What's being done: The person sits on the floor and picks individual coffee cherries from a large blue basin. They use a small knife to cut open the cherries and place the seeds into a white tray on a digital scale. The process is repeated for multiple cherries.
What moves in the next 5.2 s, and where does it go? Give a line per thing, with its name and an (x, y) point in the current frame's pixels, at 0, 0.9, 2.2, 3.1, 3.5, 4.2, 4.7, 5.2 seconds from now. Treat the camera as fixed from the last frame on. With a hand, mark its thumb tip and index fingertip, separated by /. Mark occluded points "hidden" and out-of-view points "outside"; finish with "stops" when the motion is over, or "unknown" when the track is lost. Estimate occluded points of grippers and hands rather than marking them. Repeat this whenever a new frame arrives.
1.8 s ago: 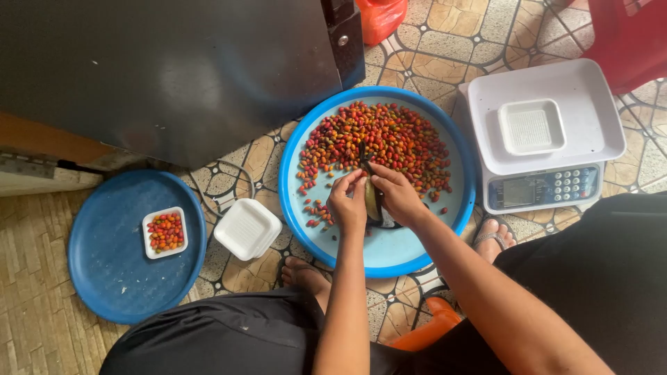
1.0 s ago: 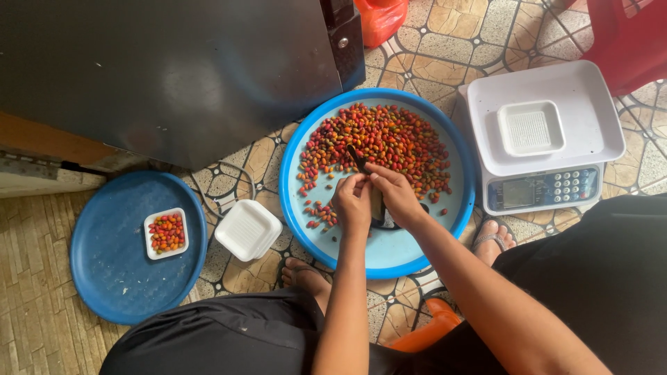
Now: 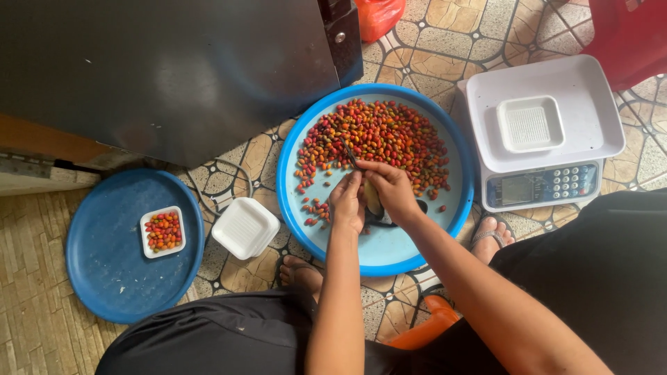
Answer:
left hand: (360, 169)/(361, 170) (363, 173)/(363, 170) (372, 179)/(366, 173) (372, 179)/(368, 174) (366, 178)/(360, 174) (365, 181)/(361, 180) (370, 180)/(360, 168) (370, 178)/(364, 173)
right hand: (366, 172)/(358, 160) (378, 164)/(373, 158) (370, 169)/(368, 165) (369, 169)/(368, 164) (361, 171)/(362, 164) (369, 172)/(370, 167) (366, 173)/(366, 170) (369, 169)/(365, 166)

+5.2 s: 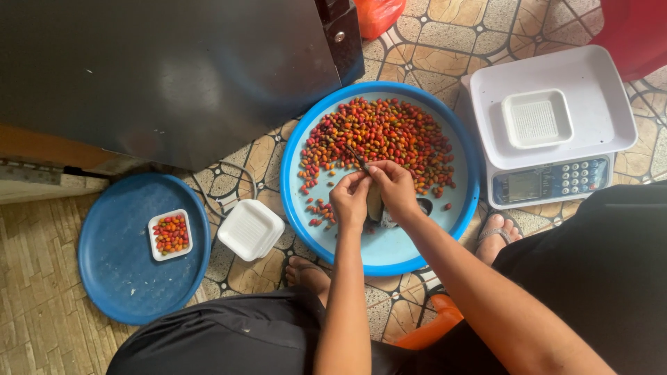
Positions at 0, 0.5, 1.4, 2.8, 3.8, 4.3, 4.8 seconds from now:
olive green and black cloth: (375, 202) (375, 200) (376, 201) (376, 201) (361, 207) (369, 212) (375, 205)
red coffee cherry: hidden hidden (371, 175) (447, 163) (514, 138) (513, 132) (513, 132)
left hand: (372, 176)/(366, 171) (368, 175)/(367, 169) (367, 176)/(366, 173) (441, 172)/(440, 159) (505, 141)/(503, 137) (327, 154)/(326, 150) (325, 210)/(323, 203)
right hand: (370, 167)/(366, 164) (371, 163)/(369, 166) (372, 166)/(371, 167) (408, 181)/(412, 180) (368, 191)/(369, 188) (384, 188)/(392, 182) (386, 182)/(393, 182)

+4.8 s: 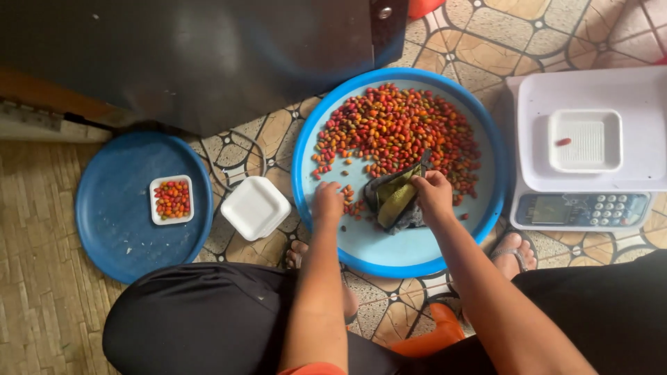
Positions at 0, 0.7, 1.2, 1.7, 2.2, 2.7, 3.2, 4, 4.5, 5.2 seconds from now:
olive green and black cloth: (396, 198) (379, 194) (379, 197) (386, 193) (370, 197) (373, 190) stops
orange coffee cherry: hidden (355, 167) (368, 162) (365, 164) (361, 166) (356, 169) (360, 168) (359, 164) (368, 169) hidden
left hand: (341, 194)/(340, 186) (356, 171)/(354, 162) (371, 169)/(365, 157) (377, 171)/(375, 162) (355, 166)/(358, 160) (350, 165)/(353, 158) (355, 165)/(357, 157) (361, 167)/(358, 157) (372, 173)/(367, 161) (369, 173)/(365, 163)
right hand: (412, 176)/(420, 177) (378, 170)/(381, 168) (376, 163)/(375, 161) (375, 157)/(376, 151) (359, 165)/(364, 158) (366, 157)/(368, 153) (364, 158)/(367, 153) (363, 158)/(366, 152) (371, 159)/(373, 154) (369, 158)/(372, 155)

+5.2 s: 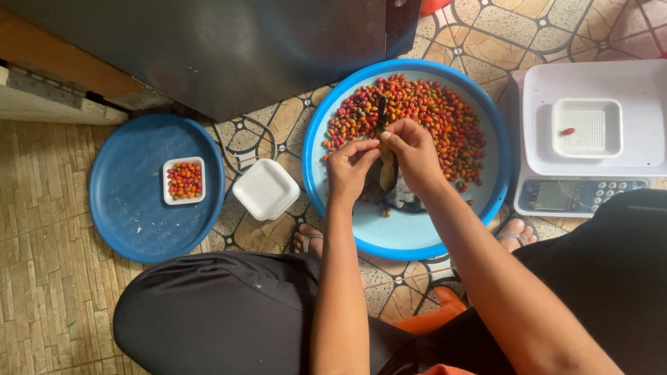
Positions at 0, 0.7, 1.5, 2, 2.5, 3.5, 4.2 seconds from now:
olive green and black cloth: (388, 168) (382, 172) (387, 171) (385, 172) (381, 172) (395, 180) (402, 184)
orange coffee cherry: hidden hidden (367, 133) (369, 141) (373, 148) (384, 169) (388, 183)
left hand: (381, 149)/(378, 139) (383, 148)/(375, 140) (362, 136)/(359, 126) (368, 143)/(364, 139) (364, 139)/(359, 130) (386, 175)/(384, 156) (390, 194)/(384, 178)
right hand: (382, 134)/(384, 132) (377, 136)/(381, 134) (379, 136)/(380, 134) (373, 133)/(373, 129) (366, 139)/(370, 135) (379, 127)/(383, 124) (380, 126)/(384, 125)

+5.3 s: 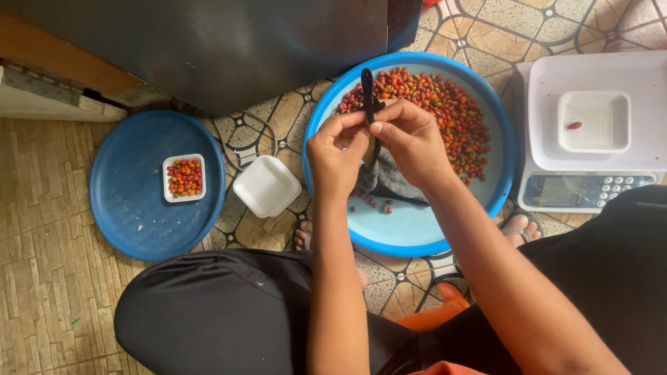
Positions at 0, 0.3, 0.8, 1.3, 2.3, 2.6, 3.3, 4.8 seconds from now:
olive green and black cloth: (379, 165) (383, 162) (378, 165) (385, 158) (384, 159) (379, 158) (382, 158) (396, 163)
orange coffee cherry: (378, 136) (376, 129) (376, 127) (376, 126) (376, 125) (371, 123) (374, 124) (396, 130)
left hand: (366, 129)/(364, 113) (385, 136)/(375, 115) (367, 130)/(357, 114) (376, 130)/(367, 119) (370, 126)/(367, 119) (363, 121)/(365, 118) (375, 128)/(370, 121) (397, 134)/(394, 124)
right hand: (371, 123)/(376, 119) (377, 116)/(381, 112) (365, 124)/(370, 118) (382, 112)/(387, 109) (384, 113)/(384, 105) (379, 117)/(375, 107) (384, 117)/(385, 111) (395, 120)/(398, 115)

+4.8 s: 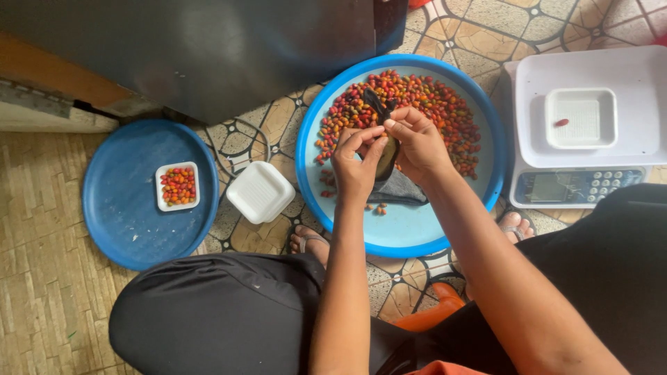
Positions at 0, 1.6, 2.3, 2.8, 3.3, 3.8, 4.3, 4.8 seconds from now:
olive green and black cloth: (388, 165) (372, 175) (378, 169) (381, 176) (388, 181) (415, 180) (455, 163) (432, 180)
orange coffee cherry: (385, 132) hidden (581, 134) stops
left hand: (388, 136)/(383, 126) (532, 133)/(533, 131) (609, 148)/(589, 157) unknown
right hand: (385, 122)/(388, 117) (388, 159)/(391, 155) (390, 158)/(390, 155) (393, 158)/(395, 154) (405, 158)/(407, 155) (444, 137)/(447, 136) (471, 115)/(476, 113) (432, 153)/(436, 155)

